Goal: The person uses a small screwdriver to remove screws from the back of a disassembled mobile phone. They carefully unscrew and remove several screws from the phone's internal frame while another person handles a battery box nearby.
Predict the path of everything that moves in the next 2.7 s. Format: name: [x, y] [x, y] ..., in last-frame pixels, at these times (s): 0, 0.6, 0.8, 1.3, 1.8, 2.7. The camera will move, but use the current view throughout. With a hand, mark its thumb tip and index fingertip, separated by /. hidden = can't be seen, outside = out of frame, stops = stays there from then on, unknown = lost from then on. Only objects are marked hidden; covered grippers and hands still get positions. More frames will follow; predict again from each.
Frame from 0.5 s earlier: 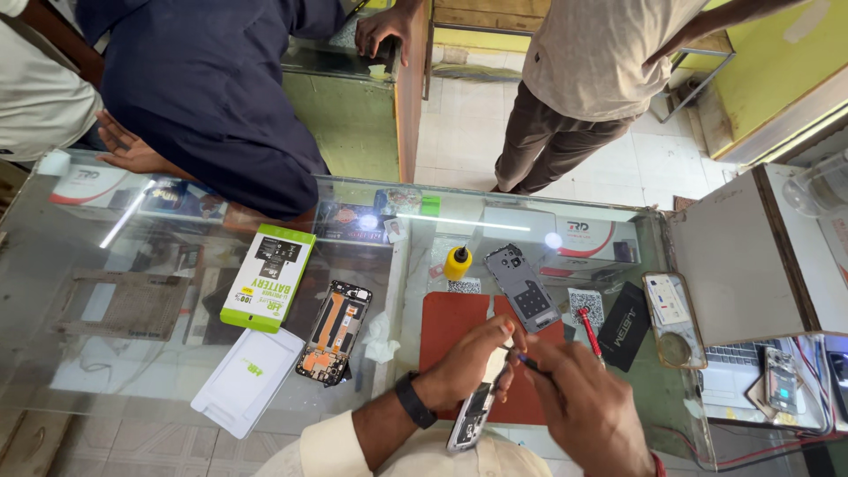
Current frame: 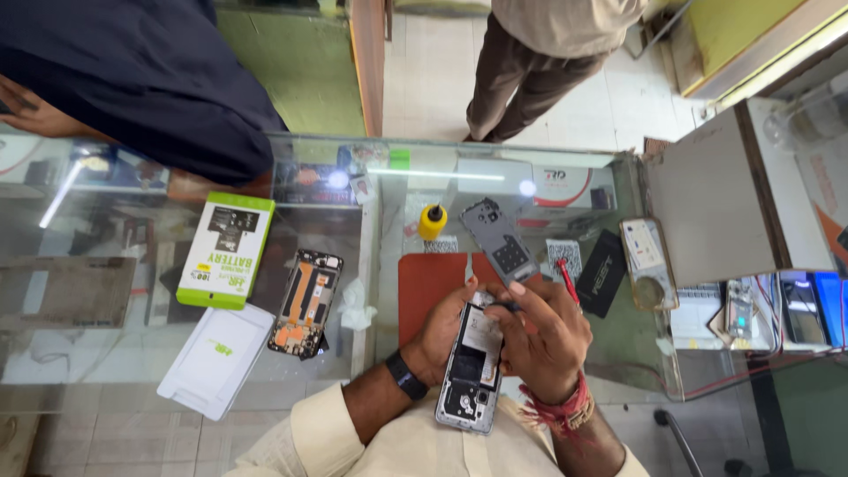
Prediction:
opened silver phone with exposed battery: [473, 364] [472, 377] stops
left hand: [471, 277]/[505, 296] [469, 292]/[510, 311] [470, 289]/[516, 319] [473, 298]/[512, 324] [468, 294]/[512, 326] [470, 296]/[511, 307]

